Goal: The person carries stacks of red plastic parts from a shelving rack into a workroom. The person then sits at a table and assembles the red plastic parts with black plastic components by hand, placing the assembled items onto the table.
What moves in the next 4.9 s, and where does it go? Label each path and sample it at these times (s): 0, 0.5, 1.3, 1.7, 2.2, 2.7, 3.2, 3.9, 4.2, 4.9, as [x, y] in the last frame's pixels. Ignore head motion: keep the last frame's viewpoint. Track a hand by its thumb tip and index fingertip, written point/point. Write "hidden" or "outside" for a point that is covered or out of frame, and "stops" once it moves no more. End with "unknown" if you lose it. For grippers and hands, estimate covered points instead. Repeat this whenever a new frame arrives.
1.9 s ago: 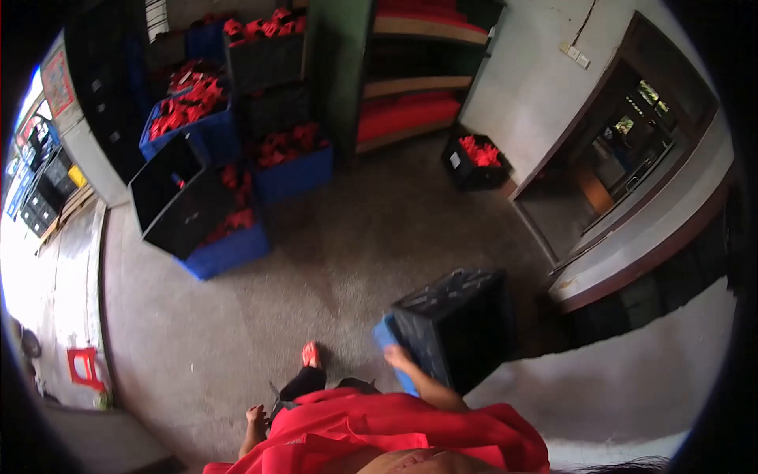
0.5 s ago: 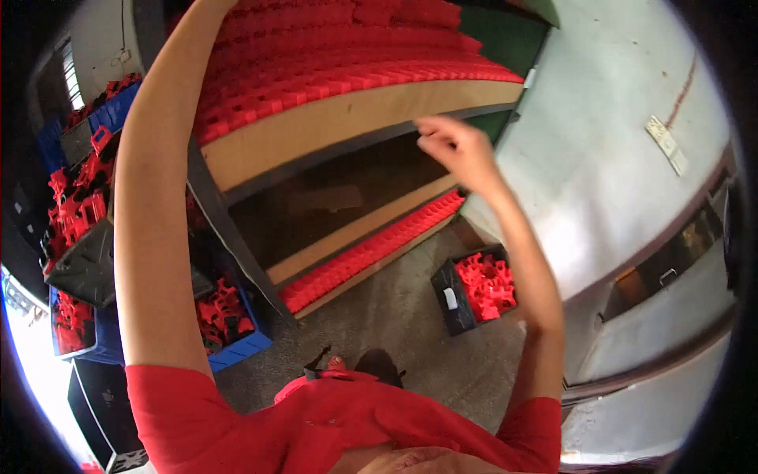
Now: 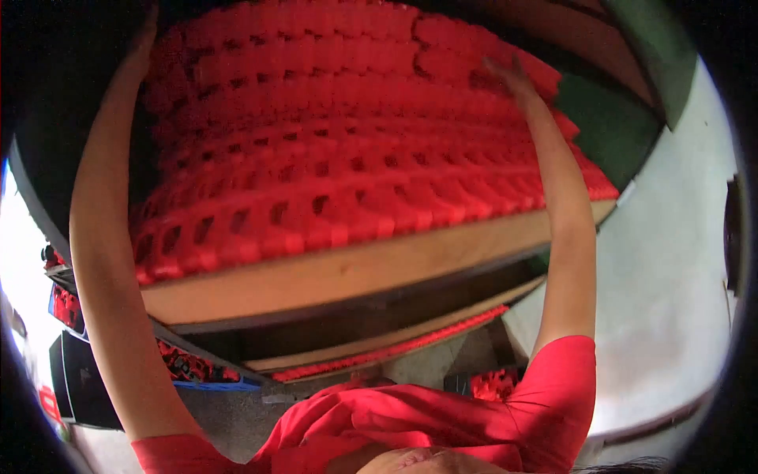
long stack of red plastic parts: [290, 57] [306, 47] [245, 58] [276, 49] [299, 57] [341, 83] [502, 338] hidden hidden hidden
left hand: outside [139, 36]/[141, 45] [99, 95]/[106, 75] [107, 108]/[117, 85] [109, 107]/[111, 92] [110, 115]/[108, 103] [87, 279]/[79, 216] unknown
right hand: [469, 52]/[497, 49] [450, 42]/[443, 47] [407, 47]/[402, 45] [399, 56]/[393, 46] [410, 56]/[407, 41] [503, 111]/[510, 80] [593, 249]/[612, 214] [398, 384]/[405, 354] unknown

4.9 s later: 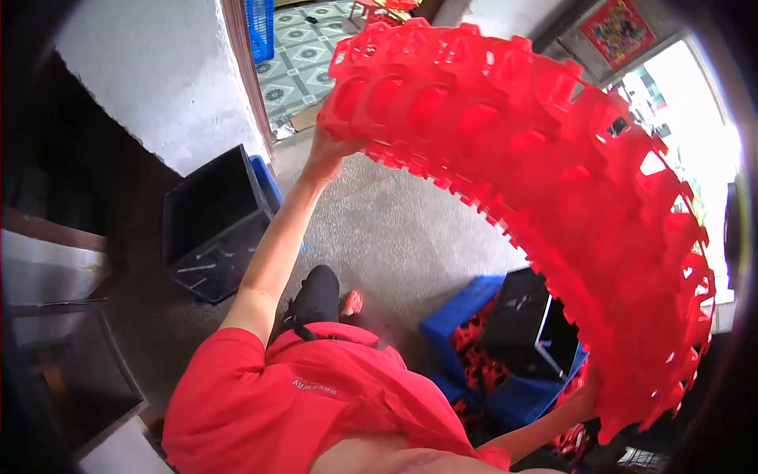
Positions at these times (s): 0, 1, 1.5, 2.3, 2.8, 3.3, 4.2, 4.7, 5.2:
long stack of red plastic parts: [557, 166] outside outside [355, 28] [367, 55] [373, 64] [373, 64] [373, 64] hidden
left hand: [368, 141]/[351, 90] [235, 22]/[229, 22] outside [321, 9]/[321, 7] [333, 33]/[335, 29] [345, 42]/[340, 40] [334, 33]/[337, 37] [369, 62]/[372, 68] [427, 166]/[431, 170]
right hand: [598, 364]/[623, 366] outside outside [361, 44]/[367, 47] [367, 71]/[376, 75] [372, 75]/[383, 80] [306, 70]/[309, 79] [290, 108]/[292, 117] [294, 224]/[296, 234]

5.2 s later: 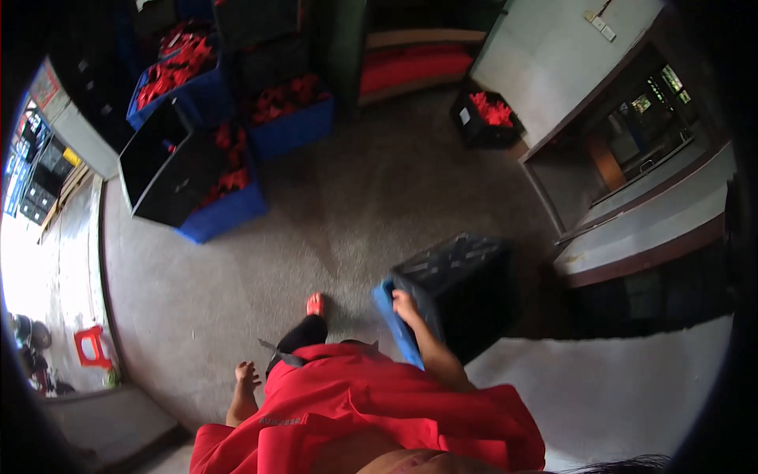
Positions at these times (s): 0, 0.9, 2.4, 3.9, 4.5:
left hand: [252, 358]/[246, 356] [401, 12]/[399, 6] outside outside outside
right hand: [393, 299]/[391, 291] [448, 70]/[446, 64] outside outside outside

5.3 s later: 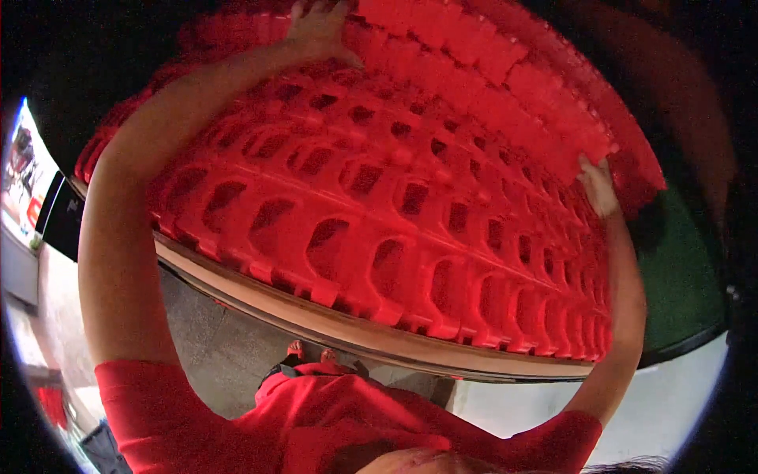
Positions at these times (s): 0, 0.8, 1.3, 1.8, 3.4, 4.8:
medium stack of red plastic parts: [474, 73] [504, 90] [517, 98] [523, 106] [299, 194] hidden
left hand: [362, 52]/outside [385, 60]/[373, 9] [392, 48]/[379, 19] [408, 59]/[410, 17] unknown
right hand: [582, 157]/[586, 143] [592, 138]/[588, 126] [596, 154]/[592, 140] [609, 164]/[604, 150] [603, 364]/[635, 352] [35, 316]/[33, 309]

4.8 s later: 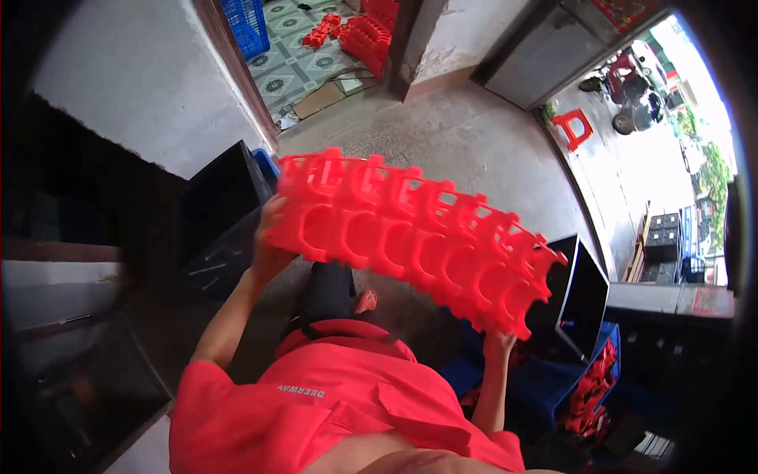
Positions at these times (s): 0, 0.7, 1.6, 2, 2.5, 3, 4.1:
medium stack of red plastic parts: [409, 237] [326, 31] outside [386, 16] [385, 17] [385, 17] hidden
left hand: [304, 233]/[296, 216] [262, 62]/[252, 51] outside [358, 10]/[362, 5] [355, 20]/[359, 10] [333, 27]/[340, 27] [443, 272]/[452, 277]
right hand: [487, 319]/[500, 304] [382, 48]/[399, 43] [378, 19]/[387, 21] [394, 39]/[403, 41] [386, 39]/[397, 48] [363, 72]/[369, 82] [294, 200]/[291, 207]

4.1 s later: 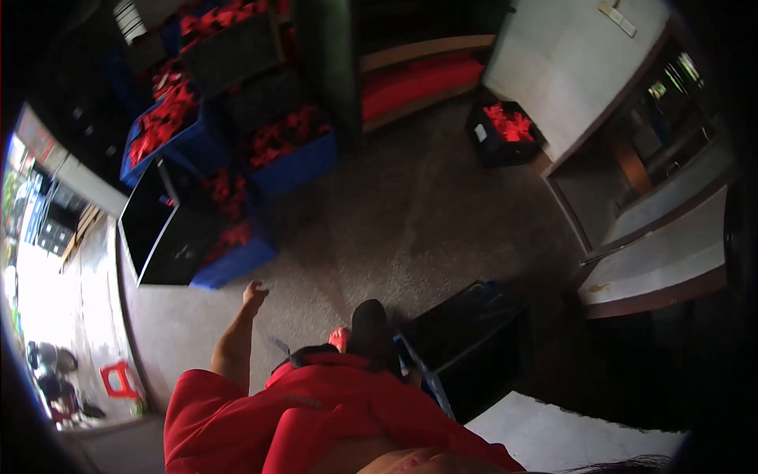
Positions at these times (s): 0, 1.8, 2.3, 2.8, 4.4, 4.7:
left hand: [264, 298]/[257, 290] outside [294, 3]/outside outside outside outside
right hand: [402, 376]/[406, 369] outside outside outside outside outside

